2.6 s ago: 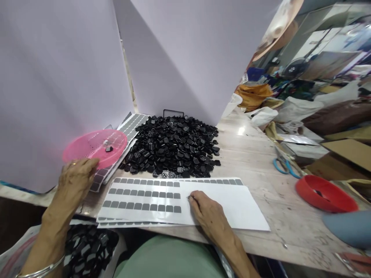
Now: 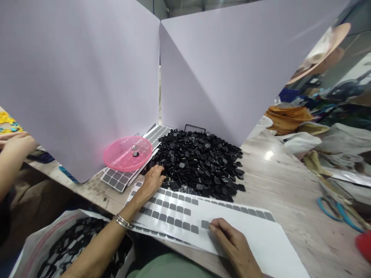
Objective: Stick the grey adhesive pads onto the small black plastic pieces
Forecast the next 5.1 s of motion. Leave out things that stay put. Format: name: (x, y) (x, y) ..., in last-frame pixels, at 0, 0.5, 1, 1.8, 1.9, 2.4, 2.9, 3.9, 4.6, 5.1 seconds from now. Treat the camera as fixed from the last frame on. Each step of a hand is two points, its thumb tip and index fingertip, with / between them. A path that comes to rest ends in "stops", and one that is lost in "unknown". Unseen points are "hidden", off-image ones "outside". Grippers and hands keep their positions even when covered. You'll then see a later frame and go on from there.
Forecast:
small black plastic piece: hidden (192, 206) (198, 220) (204, 223) (204, 223) (204, 221) (199, 216) (190, 208) (197, 206) (199, 222)
small black plastic piece: hidden (201, 202) (201, 202) (201, 202) (201, 202) (201, 202) (201, 202) (201, 202) (206, 211) (209, 226)
grey adhesive pad: (205, 225) (196, 226) (203, 238) (205, 220) (204, 220) (204, 220) hidden hidden (198, 206) (200, 222)
grey adhesive pad: (195, 229) (195, 229) (195, 229) (195, 229) (195, 229) (195, 229) (195, 229) (195, 236) (207, 233) (213, 247)
small thin metal blade: (210, 225) hidden hidden hidden hidden (209, 223) (218, 221) (201, 237) (214, 234) (220, 250)
left hand: (164, 176)/(166, 171) (193, 204)/(193, 201) (206, 226)/(204, 214) (211, 235)/(207, 218) (211, 235)/(207, 218) (211, 233)/(207, 217) (193, 201)/(189, 202) (198, 211)/(195, 210) (212, 220)/(204, 210) (217, 237)/(209, 223)
right hand: (212, 223)/(213, 234) (203, 224)/(197, 207) (205, 238)/(198, 216) (215, 226)/(208, 221) (215, 227)/(208, 221) (215, 227)/(208, 223) (223, 226)/(216, 225) (206, 233)/(208, 240) (219, 234)/(209, 216) (224, 248)/(211, 228)

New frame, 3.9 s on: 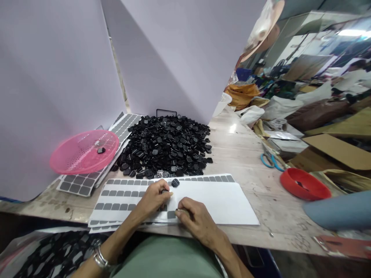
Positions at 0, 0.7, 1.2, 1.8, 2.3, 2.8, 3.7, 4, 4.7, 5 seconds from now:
small black plastic piece: (165, 192) (170, 188) (172, 202) (174, 204) (174, 205) (173, 204) hidden hidden (168, 206) (168, 206)
small black plastic piece: (175, 182) (179, 190) (181, 203) (183, 204) (184, 205) (183, 204) hidden hidden (177, 205) (176, 205)
grey adhesive pad: hidden (170, 188) (172, 202) (174, 204) (174, 205) (173, 204) hidden hidden (168, 206) (168, 206)
grey adhesive pad: (171, 215) (180, 209) (186, 219) (188, 203) (184, 203) (183, 202) hidden hidden (177, 204) (176, 204)
small thin metal blade: (176, 214) (186, 208) (191, 219) (194, 205) (190, 204) (189, 204) hidden hidden (183, 203) (183, 203)
left hand: (172, 192)/(169, 191) (184, 196)/(177, 189) (188, 210)/(182, 199) (190, 213)/(182, 200) (189, 214)/(181, 199) (189, 213)/(181, 199) (185, 205)/(179, 201) (181, 204)/(176, 200) (184, 214)/(179, 201) (182, 216)/(178, 201)
right hand: (180, 209)/(182, 214) (189, 207)/(182, 193) (193, 217)/(183, 204) (198, 206)/(193, 198) (196, 206)/(189, 200) (194, 206)/(187, 201) (190, 213)/(181, 205) (188, 209)/(179, 202) (189, 205)/(182, 206) (188, 206)/(183, 209)

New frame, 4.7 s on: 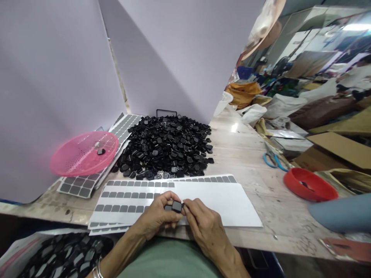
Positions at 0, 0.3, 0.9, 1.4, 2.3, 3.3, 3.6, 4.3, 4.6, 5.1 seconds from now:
right hand: (189, 207)/(182, 207) (189, 209)/(183, 211) (189, 207)/(183, 211) (186, 208)/(186, 214) (188, 204)/(181, 205) (187, 204)/(183, 210) (187, 204)/(181, 205) stops

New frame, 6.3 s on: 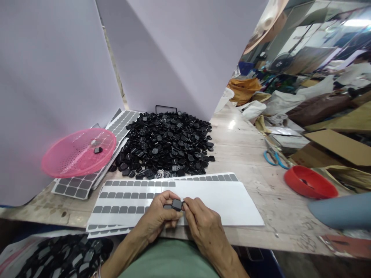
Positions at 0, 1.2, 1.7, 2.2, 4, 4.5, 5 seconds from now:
small thin metal blade: (183, 203) (196, 195) (183, 184) hidden hidden hidden hidden
left hand: (182, 214)/(177, 200) (130, 161)/(130, 160) (164, 196)/(168, 184) (177, 215)/(179, 207) unknown
right hand: (188, 205)/(183, 208) (202, 201)/(196, 195) (188, 185)/(186, 188) (181, 183)/(180, 186) unknown

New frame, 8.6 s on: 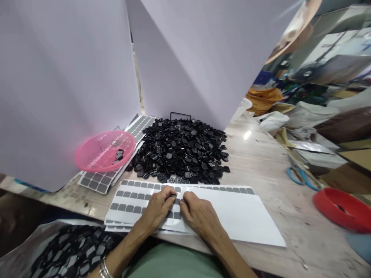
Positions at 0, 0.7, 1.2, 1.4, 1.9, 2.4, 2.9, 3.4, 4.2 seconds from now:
small black plastic piece: hidden hidden hidden hidden (170, 194) (184, 206) (186, 210) (187, 208) (189, 211)
grey adhesive pad: (177, 202) (192, 209) (192, 210) (192, 209) (188, 208) (187, 227) (187, 227) (190, 217) (190, 210)
small thin metal blade: (189, 203) (197, 208) (197, 210) (198, 208) (193, 207) (192, 225) (192, 226) (195, 217) (195, 211)
left hand: (175, 197)/(178, 197) (143, 171)/(146, 162) (142, 170)/(145, 170) (139, 169)/(144, 167) (169, 187)/(169, 188) (191, 215)/(190, 201) (188, 204)/(189, 203) (192, 217)/(190, 203) (195, 221)/(193, 207)
right hand: (184, 201)/(184, 205) (199, 208)/(199, 215) (199, 208)/(200, 216) (200, 207)/(201, 216) (196, 207)/(190, 194) (196, 226)/(186, 207) (196, 227)/(187, 211) (198, 217)/(191, 207) (201, 214)/(193, 210)

